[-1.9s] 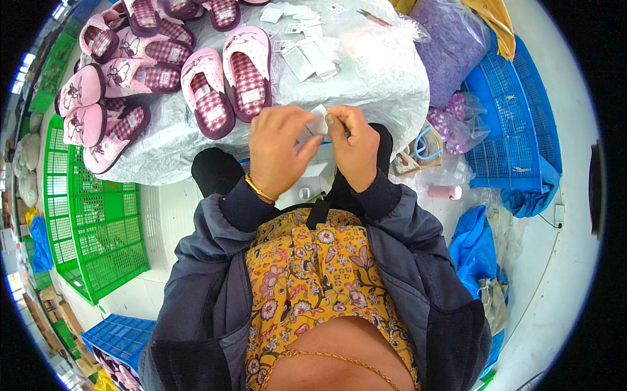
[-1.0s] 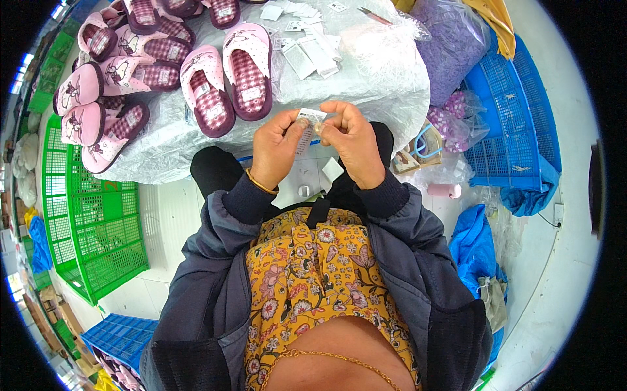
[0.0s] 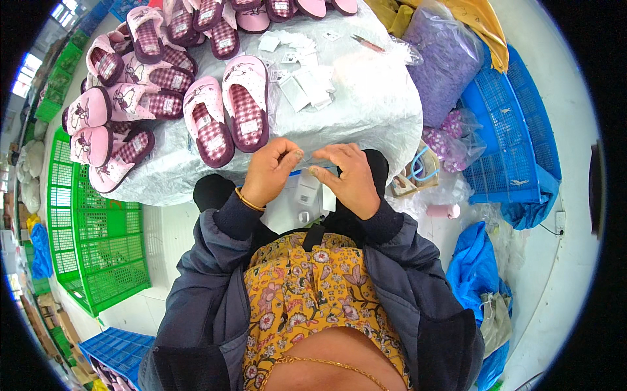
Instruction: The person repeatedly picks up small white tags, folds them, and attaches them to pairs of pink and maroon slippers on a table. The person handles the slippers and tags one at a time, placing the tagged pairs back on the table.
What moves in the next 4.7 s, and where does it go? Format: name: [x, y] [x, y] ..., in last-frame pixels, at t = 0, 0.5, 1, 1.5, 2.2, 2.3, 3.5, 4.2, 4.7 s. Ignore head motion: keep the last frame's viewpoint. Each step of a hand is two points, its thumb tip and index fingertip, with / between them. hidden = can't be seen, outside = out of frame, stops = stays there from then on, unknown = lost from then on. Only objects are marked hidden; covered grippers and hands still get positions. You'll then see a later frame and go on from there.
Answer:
white hang tag with QR code: [328, 198] [331, 184] [323, 185] [317, 175] [315, 187] [315, 188] [289, 178] [298, 184] [333, 184]
white printed label: [307, 190] [322, 174] [331, 194] hidden hidden hidden [304, 178] [312, 176] [317, 175]
left hand: [298, 154]/[298, 157] [291, 101]/[285, 69] [272, 79]/[265, 71] [273, 62]/[266, 63] [260, 44]/[257, 42] [261, 45]/[258, 43] [295, 126]/[296, 120] [296, 139]/[297, 140] [325, 137]/[322, 136]
right hand: [315, 171]/[319, 156] [322, 162]/[323, 159] [329, 163]/[329, 158] [328, 165]/[329, 161] [324, 168]/[325, 163] [324, 168]/[324, 163] [305, 138]/[311, 115] [304, 152]/[309, 142] [329, 143]/[327, 138]

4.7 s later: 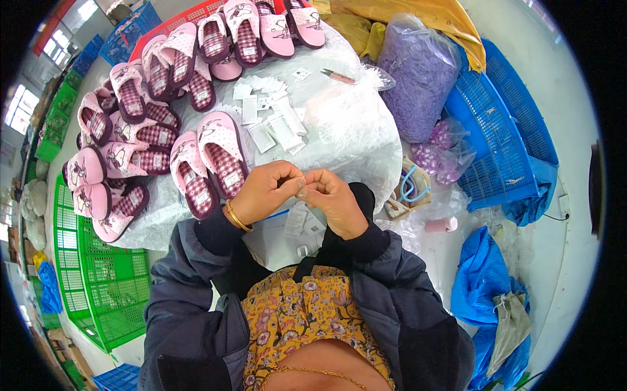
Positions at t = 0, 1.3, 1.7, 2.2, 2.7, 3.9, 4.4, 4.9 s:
pink slipper with plaid insole: [193, 174] [193, 174] [193, 174] [193, 174] [193, 174] [206, 186] [213, 185] [214, 186]
white hang tag with QR code: [312, 227] [327, 205] [318, 213] [307, 236] [306, 231] [236, 217] stops
white printed label: [296, 220] [301, 201] [296, 205] [290, 219] hidden [222, 219] [228, 223] [227, 221]
small white tag with black print: hidden [308, 132] [293, 168] [292, 178] [295, 201] hidden hidden hidden
left hand: [298, 183]/[296, 182] [301, 134]/[296, 129] [289, 175]/[284, 169] [288, 185]/[284, 178] [290, 201]/[289, 199] [214, 153]/[212, 150] [212, 157]/[220, 154] [215, 158]/[222, 153]
right hand: [302, 189]/[301, 183] [319, 170]/[323, 150] [306, 185]/[310, 163] [303, 190]/[305, 173] [299, 206]/[298, 199] [219, 164]/[221, 155] [228, 169]/[229, 158] [229, 164]/[231, 155]

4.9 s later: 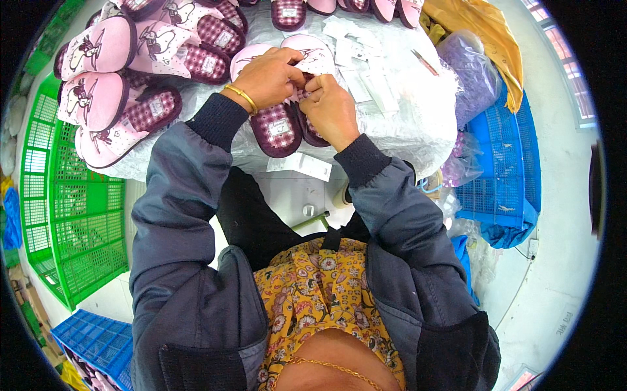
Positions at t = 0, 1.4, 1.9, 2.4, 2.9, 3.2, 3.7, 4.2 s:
white hang tag with QR code: [313, 167] [298, 173] stops
left hand: [292, 86]/[300, 83] [282, 77]/[284, 72] [269, 92]/[281, 79] [274, 92]/[286, 83] [274, 93]/[289, 84] [274, 92]/[290, 83] [281, 91]/[283, 82] [277, 85]/[280, 78]
right hand: [308, 99]/[313, 90] [317, 80]/[314, 77] [296, 107]/[299, 91] [298, 108]/[296, 91] [300, 101]/[299, 86] [299, 104]/[299, 87] [295, 96]/[294, 83] [306, 119]/[315, 105]

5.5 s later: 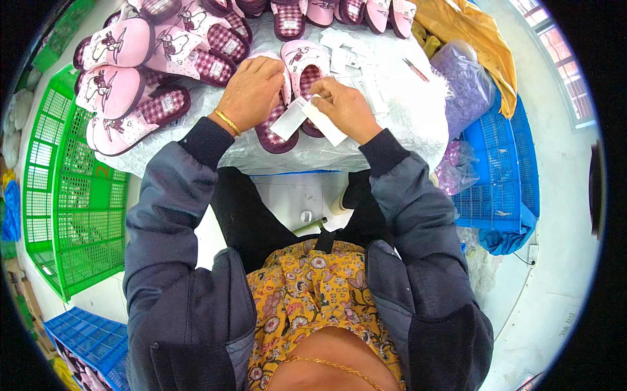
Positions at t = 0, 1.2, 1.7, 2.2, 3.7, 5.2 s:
pink slipper with plaid insole: [274, 115] [266, 86] [266, 86] [266, 86] hidden hidden
white hang tag with QR code: [326, 123] [310, 125] [309, 124] [307, 128] hidden hidden
white printed label: [290, 119] [283, 129] [282, 130] [281, 132] hidden hidden
left hand: [275, 89]/[281, 77] [293, 97]/[299, 93] [292, 100]/[297, 95] [289, 103]/[292, 97] [280, 157]/[281, 154] [260, 224]/[258, 226]
right hand: [316, 100]/[319, 92] [307, 99]/[312, 95] [305, 99]/[311, 96] [298, 104]/[304, 100] [340, 146]/[340, 144] [388, 207]/[387, 208]

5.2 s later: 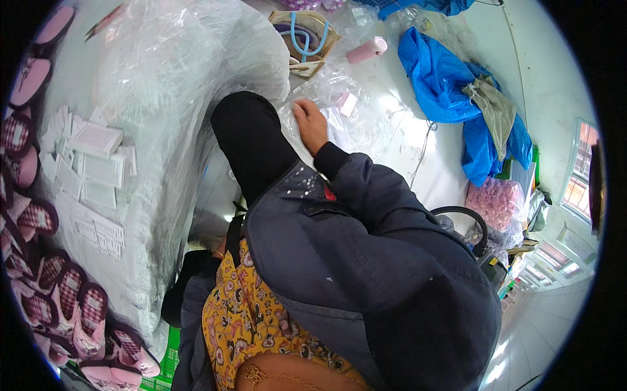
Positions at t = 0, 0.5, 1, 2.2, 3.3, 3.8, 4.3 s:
stack of pale pink tags: [347, 104] [347, 104] [351, 98] [197, 176] [188, 185] [243, 222] [259, 232]
clear plastic wrapper band: hidden hidden hidden [212, 150] [224, 135] [208, 167] [300, 151]
left hand: [237, 244]/[238, 243] [233, 253]/[233, 253] [234, 250]/[233, 250] [227, 183]/[195, 162] [203, 193]/[192, 165] [240, 234]/[196, 175] [241, 240]/[221, 187]
right hand: [295, 110]/[296, 107] [342, 110]/[357, 113] [341, 104]/[358, 108] [228, 151]/[218, 113] [247, 131]/[246, 132] [169, 105]/[174, 104] [311, 144]/[313, 138]

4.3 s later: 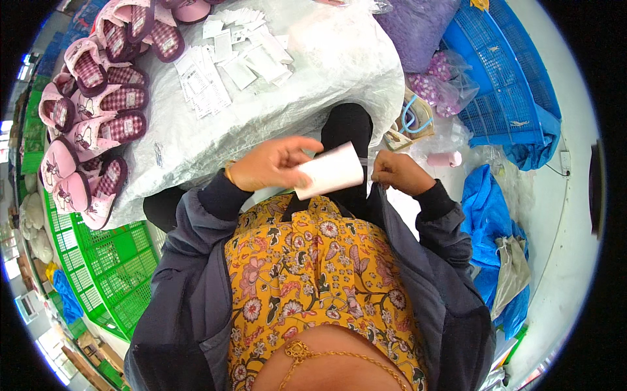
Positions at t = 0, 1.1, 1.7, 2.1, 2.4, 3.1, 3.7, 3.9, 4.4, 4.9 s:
stack of pale pink tags: [329, 171] [311, 147] [298, 150] [274, 11] [270, 19] [276, 13] stops
single blank white tag: hidden hidden hidden hidden hidden hidden [262, 66] [271, 59] [346, 41] [345, 43]
left hand: [303, 177]/[315, 143] [297, 157]/[302, 140] [289, 140]/[302, 122] [218, 60]/[233, 54] [228, 95]/[238, 91] [228, 103]/[237, 99] [239, 67]/[241, 68] [247, 53]/[248, 55] [330, 21]/[333, 26] [331, 26]/[332, 30]
right hand: [378, 171]/[382, 169] [366, 152]/[375, 112] [308, 159]/[285, 121] [275, 31]/outside [270, 27]/[284, 6] [273, 17]/[287, 1] [264, 67]/[272, 67] [319, 81]/[319, 75] [341, 85]/[337, 75] [334, 89]/[336, 85]

